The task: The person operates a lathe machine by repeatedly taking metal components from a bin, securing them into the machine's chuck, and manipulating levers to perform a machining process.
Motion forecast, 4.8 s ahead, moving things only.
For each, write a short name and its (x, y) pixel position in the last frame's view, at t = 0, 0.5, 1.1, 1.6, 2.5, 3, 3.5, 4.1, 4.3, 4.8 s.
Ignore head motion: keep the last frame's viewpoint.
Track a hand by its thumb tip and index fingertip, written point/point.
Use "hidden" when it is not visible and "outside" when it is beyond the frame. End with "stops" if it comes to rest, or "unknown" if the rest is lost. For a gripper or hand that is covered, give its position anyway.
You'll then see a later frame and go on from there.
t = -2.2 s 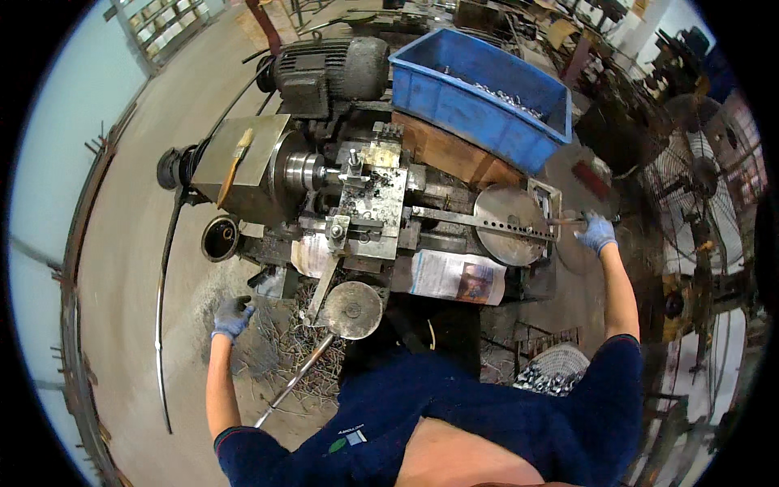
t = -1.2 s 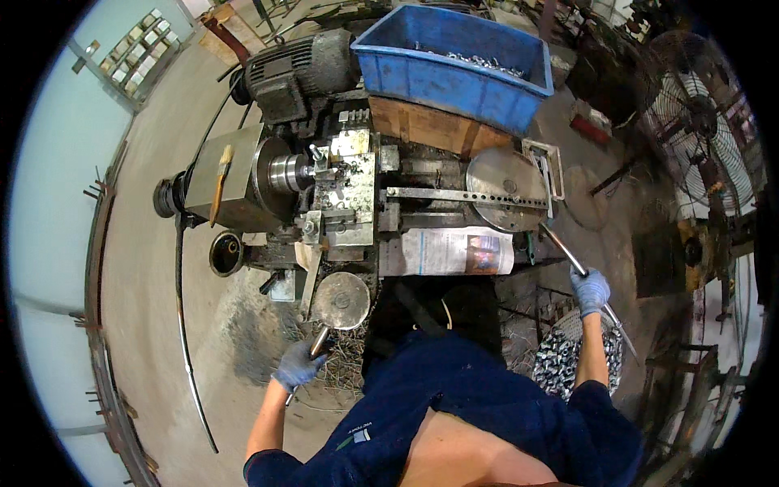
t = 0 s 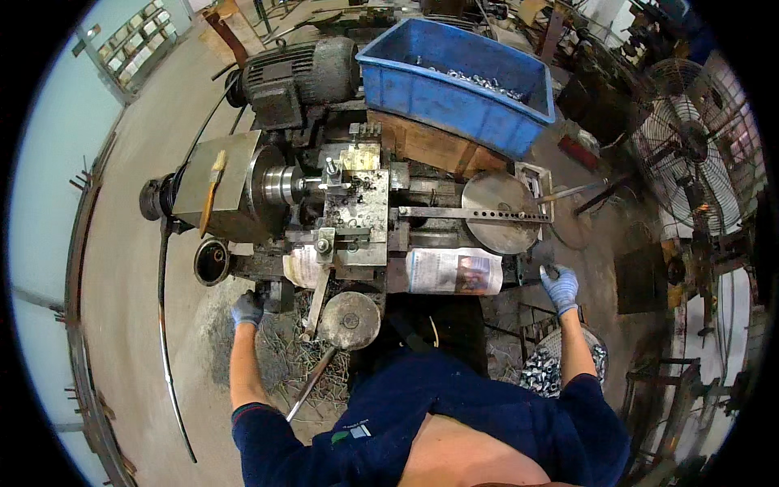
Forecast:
long bent clamping lever: (162, 304) (162, 304) (179, 340) (189, 321) (165, 265) (168, 263) (183, 280) (179, 334) stops
small metal fitting: (312, 184) (312, 184) (320, 174) (330, 152) hidden hidden hidden hidden hidden hidden
small metal fitting: hidden hidden hidden hidden hidden hidden (587, 313) (421, 240) (398, 235) (310, 183)
left hand: (264, 296)/(254, 295) (269, 300)/(260, 300) (186, 335)/(179, 337) (200, 326)/(196, 325) (186, 321)/(188, 321) (192, 312)/(192, 312) (198, 305)/(187, 292) (405, 243)/(429, 245) (390, 238)/(399, 243) (222, 256)/(231, 251)
right hand: (542, 270)/(553, 267) (533, 208)/(540, 204) (301, 217)/(319, 189) (313, 188)/(332, 165) (600, 250)/(601, 256) (555, 358)/(564, 357) (616, 312)/(598, 315) (426, 284)/(424, 267) (397, 300)/(401, 268) (309, 236)/(322, 202)

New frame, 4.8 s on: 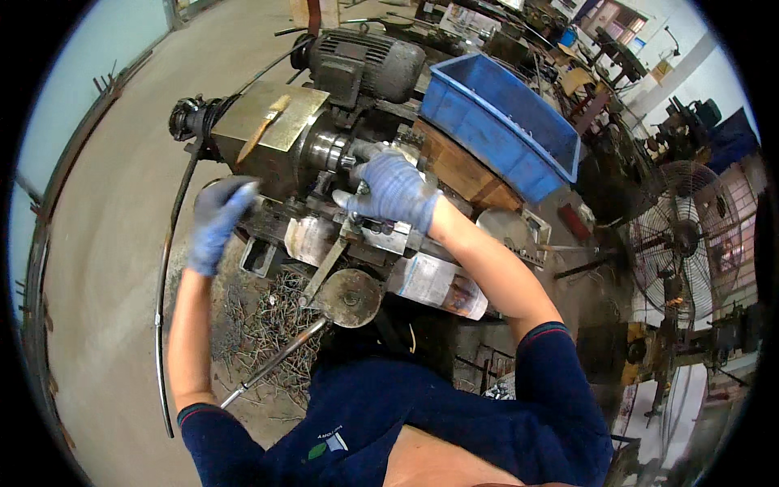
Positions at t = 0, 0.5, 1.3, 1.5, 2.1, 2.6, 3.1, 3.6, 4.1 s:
long bent clamping lever: (164, 262) (165, 266) (151, 236) stops
steel lever on large disc: (566, 248) (566, 248) (566, 248) (566, 248) (575, 251) (571, 302) (545, 346) (569, 298) (569, 260)
metal lathe tool carriage: (383, 219) (383, 219) (383, 219) (383, 219) (383, 219) (382, 198) (377, 198) (394, 195) (386, 201)
left hand: (255, 188)/(259, 189) (171, 283)/(165, 285) (201, 248)/(194, 239) (247, 261)/(245, 253) (244, 281)/(243, 271) (298, 356)/(289, 346) (293, 349)/(278, 346) (296, 351)/(294, 341) (241, 269)/(232, 259)
right hand: (342, 202)/(361, 178) (320, 173)/(338, 164) (405, 174)/(417, 162) (499, 214)/(508, 213) (561, 265)/(577, 246) (557, 294)/(566, 295) (534, 329)/(542, 338) (554, 282)/(564, 284) (526, 290)/(547, 282)

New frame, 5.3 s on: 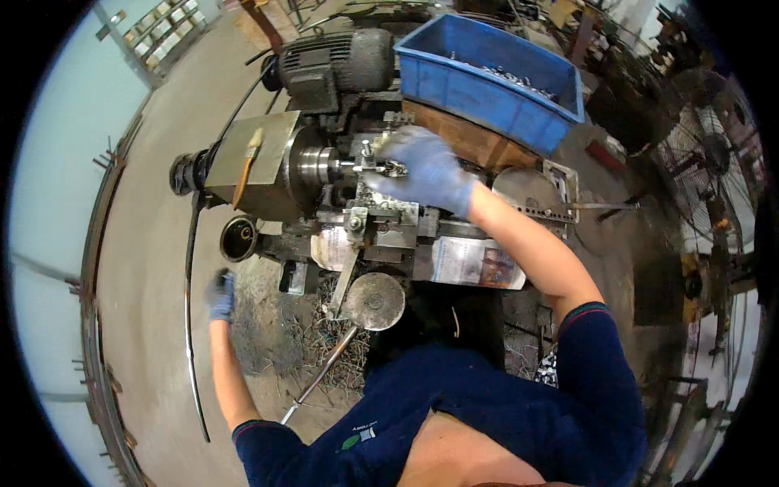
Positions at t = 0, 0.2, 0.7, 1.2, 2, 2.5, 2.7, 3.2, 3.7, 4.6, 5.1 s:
long bent clamping lever: (189, 282) (189, 282) (207, 296) (201, 282) (195, 250) (193, 231) (192, 258) (189, 256) (201, 274) (206, 297) (187, 296)
small metal fitting: (344, 166) (341, 162) (332, 163) (359, 123) hidden hidden hidden hidden hidden hidden hidden
small metal fitting: hidden hidden hidden hidden hidden hidden hidden hidden (603, 288) (342, 158) (340, 158)
left hand: (229, 277)/(225, 271) (177, 291)/(173, 290) (215, 307)/(211, 323) (215, 304)/(213, 310) (228, 261)/(224, 265) (206, 262)/(204, 269) (198, 268)/(194, 275) (200, 263)/(196, 268) (211, 281)/(211, 284) (219, 319)/(211, 318) (189, 316)/(187, 313)
right hand: (376, 182)/(388, 159) (338, 192)/(356, 170) (333, 195)/(347, 170) (360, 143)/(382, 134) (549, 319)/(557, 320) (582, 371)/(590, 369) (584, 371)/(589, 368) (583, 368)/(591, 365) (615, 307)/(603, 298) (321, 189)/(339, 167) (306, 156)/(337, 151)

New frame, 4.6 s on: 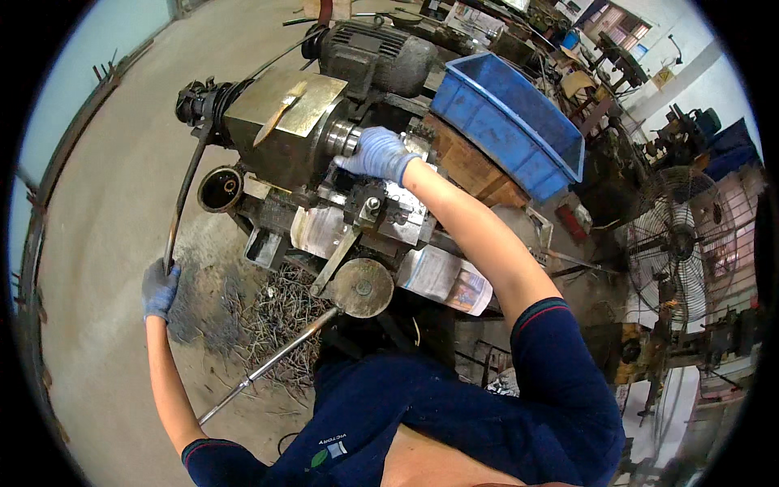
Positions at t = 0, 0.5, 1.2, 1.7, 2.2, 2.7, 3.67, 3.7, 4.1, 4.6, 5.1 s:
long bent clamping lever: (172, 237) (149, 231) (152, 218) (152, 218) (152, 218) (152, 218) (152, 218) (152, 218) (152, 218) (166, 236) (171, 217)
steel lever on small disc: (269, 365) (269, 365) (269, 365) (269, 365) (282, 342) (276, 342) (281, 352) stops
steel lever on large disc: (582, 262) (582, 262) (582, 262) (572, 263) (551, 335) (555, 329) (574, 253) stops
short black switch handle: hidden hidden (255, 244) (258, 238) (266, 241) (266, 241) (260, 242) (258, 244) (239, 244) hidden hidden
metal lathe tool carriage: (399, 201) (399, 201) (399, 201) (380, 191) (386, 190) (389, 188) (401, 190) stops
small metal fitting: (360, 144) (359, 143) (358, 153) (358, 153) (358, 153) (358, 153) (358, 153) (358, 153) (358, 153) (349, 144) (432, 114)
left hand: (176, 267)/(168, 264) (143, 254)/(142, 251) (247, 251)/(246, 243) (250, 262)/(244, 254) (305, 342)/(297, 330) (290, 342)/(293, 330) (261, 247)/(248, 246) (258, 247)/(245, 245) (247, 239)/(240, 237) (165, 257)/(156, 269) (175, 248)/(173, 251)
right hand: (339, 163)/(360, 150) (339, 127)/(363, 134) (534, 219)/(539, 224) (563, 274)/(575, 259) (540, 321)/(547, 329) (541, 317)/(549, 323) (518, 310)/(525, 312) (517, 309)/(523, 312) (495, 206)/(501, 199) (343, 175)/(349, 154) (434, 124)/(456, 133)

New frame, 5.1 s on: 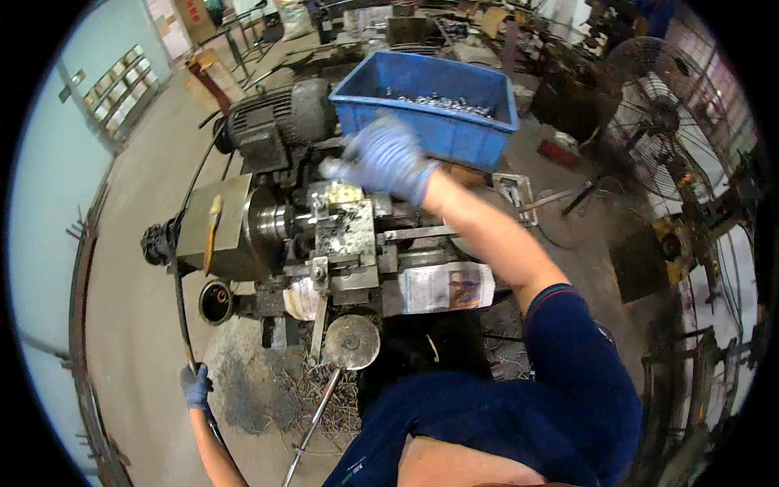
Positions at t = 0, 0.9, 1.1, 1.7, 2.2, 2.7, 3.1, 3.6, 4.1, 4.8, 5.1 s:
long bent clamping lever: (186, 343) (183, 300) (180, 310) (181, 346) (191, 353) (197, 370) (179, 360) (171, 350) stops
steel lever on small disc: (312, 426) (312, 426) (312, 426) (312, 426) (312, 426) (312, 426) (312, 426) (312, 426) (312, 426) (317, 406) (315, 404)
steel lever on large disc: (548, 200) (548, 200) (548, 200) (548, 200) (548, 200) (548, 200) (548, 200) (548, 200) (551, 198) (578, 261) (571, 292)
small metal fitting: hidden hidden hidden (601, 310) (366, 200) (294, 215) (301, 219) stops
left hand: (202, 366)/(202, 368) (203, 345)/(204, 350) (199, 351)/(200, 355) (190, 354)/(191, 365) (203, 365)/(203, 363) (217, 400)/(215, 397) (187, 393)/(182, 390) (192, 349)/(188, 344) (257, 336)/(254, 334) (336, 399)/(326, 396) (334, 397)/(326, 394)
right hand: (331, 172)/(361, 163) (570, 352)/(581, 353) (564, 349)/(574, 350) (619, 308)/(606, 306) (368, 231)/(375, 217) (280, 243)/(296, 223) (264, 214)/(292, 205) (326, 202)/(345, 195) (544, 206)/(550, 200) (561, 258)/(573, 257) (554, 281)/(566, 286)

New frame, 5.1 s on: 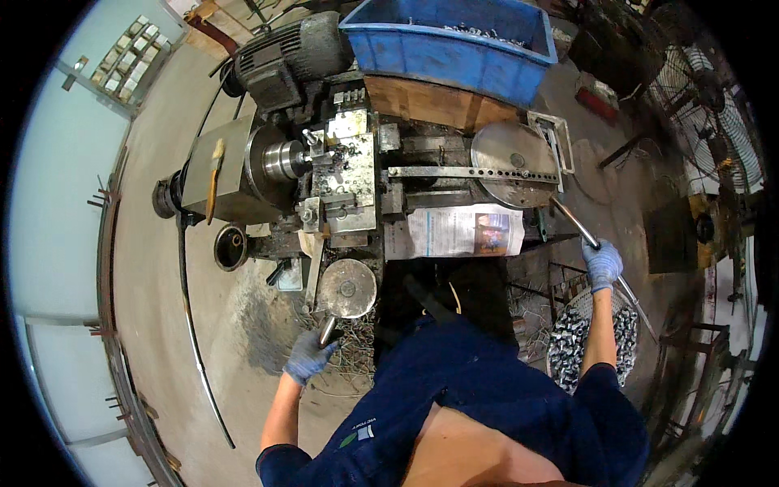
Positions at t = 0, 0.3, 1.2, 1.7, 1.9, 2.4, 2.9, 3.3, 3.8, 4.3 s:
long bent clamping lever: (185, 298) (185, 298) (185, 298) (185, 298) (185, 298) (201, 301) (199, 288) (193, 282) (189, 253) (192, 264)
steel lever on large disc: (600, 256) (601, 251) (590, 143) stops
small metal fitting: (303, 158) (303, 158) (303, 158) (303, 158) (303, 158) (284, 160) (415, 29) hidden hidden hidden
left hand: (338, 344)/(331, 340) (333, 347)/(326, 342) (281, 272)/(272, 273) (284, 279)/(278, 278) (231, 280)/(229, 276) (220, 327)/(215, 336) (215, 305)/(217, 307) (208, 302)/(208, 301) (214, 286)/(213, 281) (213, 280)/(209, 273)
right hand: (584, 240)/(597, 248) (585, 237)/(597, 235) (557, 231)/(569, 228) (521, 153)/(532, 146) (347, 156)/(359, 129) (289, 195)/(294, 171) (398, 41)/(433, 42) (483, 30)/(504, 18) (613, 294)/(620, 299) (589, 311)/(599, 316)

